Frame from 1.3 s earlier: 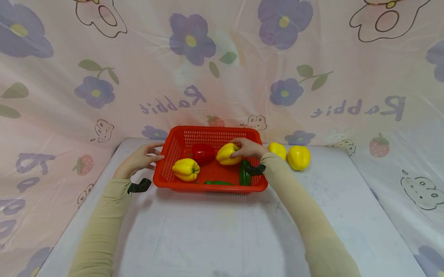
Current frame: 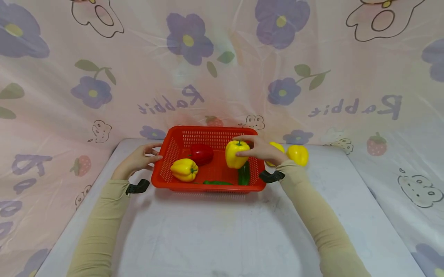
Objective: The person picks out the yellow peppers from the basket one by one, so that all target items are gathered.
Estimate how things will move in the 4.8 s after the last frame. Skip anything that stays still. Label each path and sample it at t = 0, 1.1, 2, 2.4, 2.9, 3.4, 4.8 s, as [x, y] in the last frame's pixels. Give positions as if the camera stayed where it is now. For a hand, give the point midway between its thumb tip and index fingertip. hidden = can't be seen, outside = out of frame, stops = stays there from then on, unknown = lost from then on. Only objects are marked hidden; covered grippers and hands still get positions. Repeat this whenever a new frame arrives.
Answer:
yellow bell pepper: [237, 155] [265, 153] [284, 171] [284, 178] [280, 182] [278, 182] [278, 177]
right hand: [236, 147] [268, 142] [290, 161] [289, 169] [285, 173] [283, 173] [291, 163]

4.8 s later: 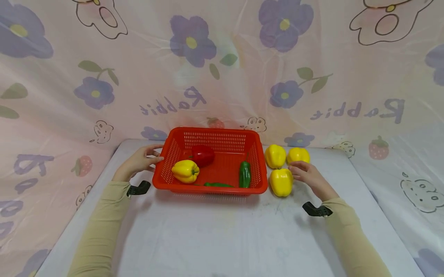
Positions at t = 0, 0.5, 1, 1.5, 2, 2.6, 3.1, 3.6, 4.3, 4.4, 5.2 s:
right hand: [293, 166] [287, 150] [263, 142] [237, 151] [222, 156] [211, 159] [201, 162] [198, 163] [193, 166] [193, 166] [191, 171]

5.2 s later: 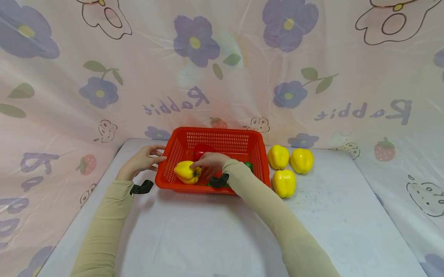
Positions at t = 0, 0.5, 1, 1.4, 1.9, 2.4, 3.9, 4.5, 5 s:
yellow bell pepper: [187, 172] [187, 173] [188, 173] [188, 173] [190, 173] [197, 170] [221, 157] [235, 155] [243, 156]
right hand: [194, 171] [194, 171] [194, 173] [194, 173] [195, 172] [203, 169] [228, 151] [239, 147] [247, 146]

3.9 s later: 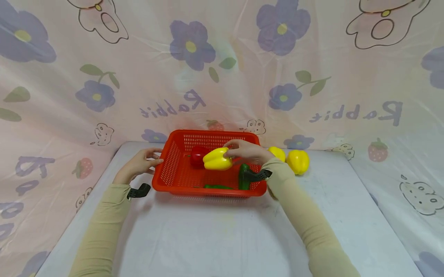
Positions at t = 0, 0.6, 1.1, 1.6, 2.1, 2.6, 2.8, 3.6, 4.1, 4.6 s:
yellow bell pepper: [218, 159] [231, 157] [239, 157] [249, 156] [265, 158] [284, 160] [293, 163] [310, 180] [309, 189] [307, 193]
right hand: [225, 153] [236, 149] [244, 148] [254, 146] [270, 147] [290, 150] [297, 153] [313, 170] [311, 178] [309, 182]

